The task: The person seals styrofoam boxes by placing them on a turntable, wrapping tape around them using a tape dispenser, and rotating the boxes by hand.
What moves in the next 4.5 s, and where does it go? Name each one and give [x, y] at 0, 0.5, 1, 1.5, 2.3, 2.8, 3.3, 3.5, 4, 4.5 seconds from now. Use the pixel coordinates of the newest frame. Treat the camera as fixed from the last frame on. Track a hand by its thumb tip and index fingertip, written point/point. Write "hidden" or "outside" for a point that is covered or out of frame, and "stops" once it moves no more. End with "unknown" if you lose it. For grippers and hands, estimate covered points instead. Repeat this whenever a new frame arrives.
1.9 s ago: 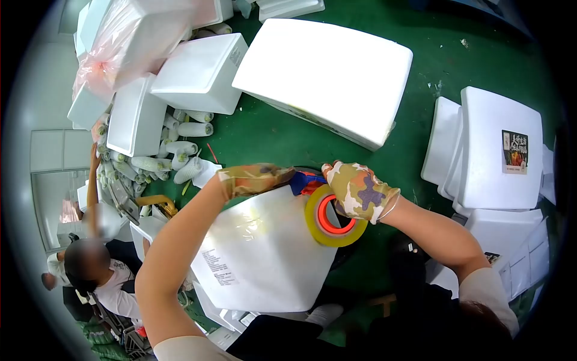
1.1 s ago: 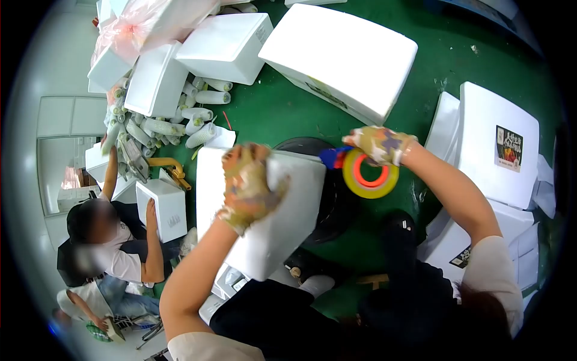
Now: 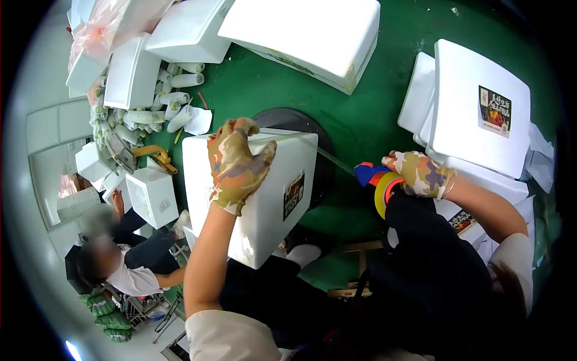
tape dispenser with yellow tape roll: [380, 187] [362, 238] [333, 236] [351, 194] [255, 136] [271, 123] [379, 178] [394, 170] [340, 126] [380, 177]
taped white styrofoam box: [252, 194] [262, 183] [249, 194] [197, 205] [163, 220] [198, 195] [226, 198] [252, 179] [256, 168] [266, 153]
left hand: [268, 147]/[253, 133] [237, 114]/[227, 119] [240, 115]/[227, 118] [175, 130]/[170, 124] [184, 214]/[172, 209] [271, 214]/[264, 190] [313, 195]/[304, 172] [276, 118]/[265, 106] [184, 193]/[180, 198] [259, 117]/[240, 107]
right hand: [401, 182]/[383, 162] [377, 229]/[362, 214] [335, 221]/[318, 209] [367, 191]/[358, 159] [260, 129]/[238, 103] [272, 118]/[258, 101] [382, 170]/[361, 159] [400, 162]/[385, 144] [348, 117]/[332, 103] [380, 164]/[365, 153]

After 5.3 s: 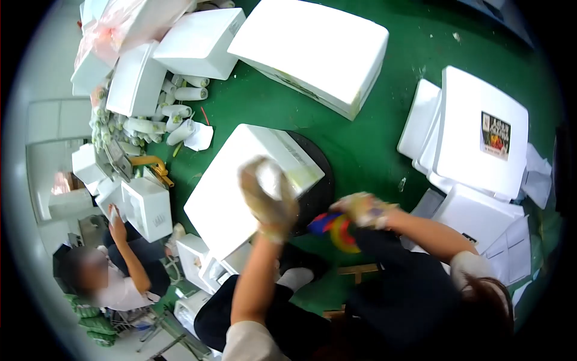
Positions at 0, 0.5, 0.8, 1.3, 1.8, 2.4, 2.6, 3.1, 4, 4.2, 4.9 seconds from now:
tape dispenser with yellow tape roll: [339, 229] [309, 141] [326, 126] [404, 120] [334, 213] [327, 243] [351, 228] [405, 12] [367, 41] [360, 49] [333, 76]
taped white styrofoam box: [251, 188] [259, 188] [261, 194] [286, 115] [212, 165] stops
round black turntable: [311, 185] [311, 185] [311, 185] [311, 185] [276, 188] [166, 246] [139, 244] [271, 95] [282, 140] [293, 153] [250, 194]
left hand: [293, 172]/[284, 162] [244, 250]/[241, 245] [206, 225]/[209, 208] [205, 135]/[210, 124] [241, 189]/[236, 197] [137, 247]/[135, 241] [103, 294]/[102, 274] [208, 147]/[214, 146] [229, 172]/[238, 164] [236, 186]/[243, 182] [203, 234]/[220, 227]
right hand: [343, 216]/[333, 209] [313, 141]/[307, 121] [311, 128]/[307, 118] [385, 109]/[381, 100] [333, 210]/[330, 190] [326, 240]/[311, 224] [340, 222]/[331, 203] [383, 17]/[376, 3] [355, 60]/[345, 33] [346, 64]/[343, 45] [334, 76]/[315, 89]

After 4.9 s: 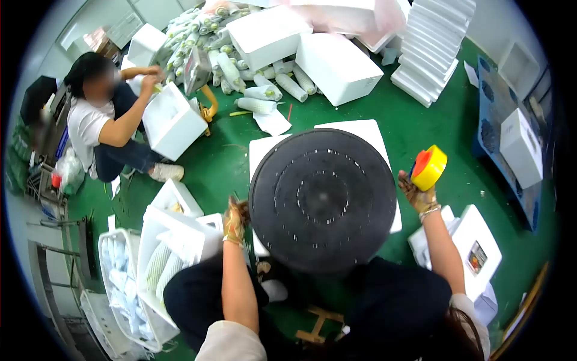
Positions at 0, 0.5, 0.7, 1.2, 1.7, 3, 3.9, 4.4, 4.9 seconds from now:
tape dispenser with yellow tape roll: [427, 168] [399, 193] [399, 175] [471, 337] [480, 314] hidden [431, 199] [420, 240] [398, 246]
white styrofoam box of wrapped gourds: [179, 257] [179, 257] [179, 257] [178, 261] [175, 243] [319, 196] [294, 190] [293, 195] [297, 183]
white styrofoam lid with label: [472, 253] [472, 253] [472, 253] [472, 253] [472, 253] [525, 253] [390, 126] [402, 158] [404, 178]
left hand: [235, 196]/[248, 203] [259, 198]/[248, 208] [256, 183]/[246, 192] [162, 308]/[168, 305] [153, 260]/[154, 254] [298, 251]/[262, 217] [215, 202]/[213, 197] [207, 215]/[210, 210] [213, 195]/[219, 189]
right hand: [428, 169]/[411, 167] [404, 196]/[398, 196] [406, 178]/[401, 178] [467, 348]/[465, 326] [487, 320]/[485, 311] [514, 292]/[513, 284] [412, 179]/[421, 174] [396, 227]/[409, 220] [382, 241]/[383, 233]

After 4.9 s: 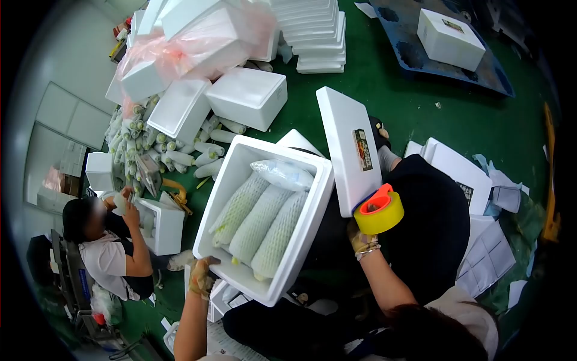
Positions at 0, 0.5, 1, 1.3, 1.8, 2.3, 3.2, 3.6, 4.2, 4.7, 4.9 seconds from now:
tape dispenser with yellow tape roll: [379, 209] [366, 201] [456, 247] [438, 202] [283, 126] [288, 164] [292, 112] [293, 117] [382, 160] [350, 172] [348, 164]
white styrofoam box of wrapped gourds: [263, 218] [257, 209] [225, 243] [225, 243] [225, 243] [225, 243] [259, 207] [260, 210] [276, 218] [273, 216] [281, 206]
white styrofoam lid with label: [352, 152] [359, 145] [336, 157] [289, 179] [249, 189] [256, 202] [260, 208] [261, 211] [259, 206] [252, 205] [258, 201]
left hand: [213, 262]/[215, 256] [208, 247]/[209, 243] [339, 231]/[338, 196] [220, 223]/[191, 218] [191, 228]/[190, 228] [200, 241]/[210, 240] [248, 152]/[227, 159] [246, 152]/[227, 163] [220, 156]/[211, 179] [286, 250]/[265, 207] [302, 294]/[311, 243]
right hand: [363, 214]/[359, 207] [353, 200]/[352, 189] [457, 209]/[433, 197] [382, 161]/[358, 152] [277, 125]/[277, 135] [288, 162]/[290, 166] [291, 108]/[287, 90] [294, 113]/[282, 99] [391, 154]/[379, 125] [361, 165]/[354, 144] [358, 160]/[350, 138]

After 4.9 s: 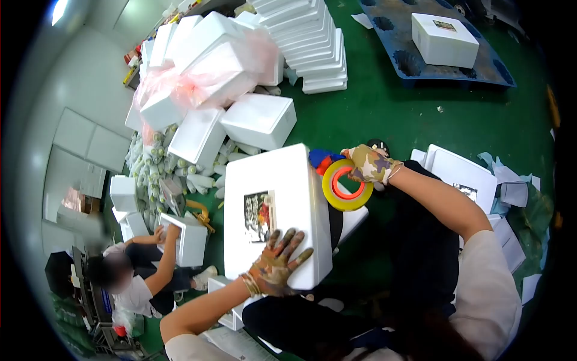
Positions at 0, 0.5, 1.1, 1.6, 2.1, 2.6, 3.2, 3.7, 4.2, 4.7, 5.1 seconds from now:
tape dispenser with yellow tape roll: [343, 180] [349, 107] [360, 179] [409, 191] [340, 152] [375, 140] [391, 141] [388, 255] [328, 291] [342, 207] [291, 169]
white styrofoam box of wrapped gourds: [284, 219] [288, 212] [286, 209] [285, 210] [270, 211] [269, 213] [272, 211] [267, 222] [268, 231] [263, 239] [277, 218]
white styrofoam lid with label: [269, 217] [271, 210] [274, 206] [267, 204] [248, 210] [250, 210] [253, 208] [252, 219] [256, 226] [251, 228] [269, 213]
left hand: [305, 293]/[311, 249] [301, 289]/[313, 248] [333, 254]/[317, 208] [306, 134]/[288, 120] [221, 153]/[213, 160] [282, 231]/[266, 202] [283, 233]/[267, 204] [287, 207]/[259, 194] [281, 197]/[257, 190] [221, 285]/[207, 277] [296, 276]/[288, 271]
right hand: [351, 176]/[344, 157] [351, 101]/[335, 91] [368, 172]/[358, 151] [421, 185]/[410, 161] [349, 141]/[339, 130] [382, 130]/[365, 115] [398, 130]/[382, 116] [400, 244]/[396, 231] [335, 281]/[328, 267] [358, 194]/[334, 178] [302, 158]/[281, 153]

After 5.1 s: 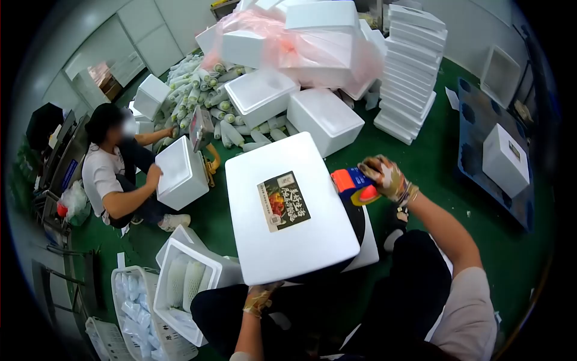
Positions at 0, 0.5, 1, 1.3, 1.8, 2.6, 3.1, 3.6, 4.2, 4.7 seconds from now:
tape dispenser with yellow tape roll: [356, 186] [380, 197] [382, 199] [380, 215] [382, 224] [349, 262] [371, 236] [379, 193] [419, 241] [392, 201]
white styrofoam box of wrapped gourds: [293, 217] [281, 225] [307, 230] [327, 229] [295, 241] [345, 208] [312, 229] [324, 223] [323, 194] [299, 178]
white styrofoam lid with label: [290, 208] [268, 167] [302, 171] [307, 163] [293, 193] [346, 195] [323, 186] [302, 163] [305, 190] [306, 208]
left hand: [279, 280]/[272, 271] [207, 271]/[209, 262] [357, 282]/[400, 218] [379, 135]/[377, 133] [306, 161]/[305, 177] [335, 185]/[331, 189] [359, 164]/[349, 169] [390, 248]/[405, 206] [360, 101]/[343, 95] [293, 127]/[292, 94]
right hand: [370, 183]/[359, 167] [393, 193]/[382, 164] [390, 195]/[379, 171] [390, 210]/[387, 194] [391, 225]/[390, 205] [359, 286]/[368, 257] [383, 239]/[387, 217] [390, 191]/[375, 168] [427, 240]/[424, 215] [401, 199]/[394, 177]

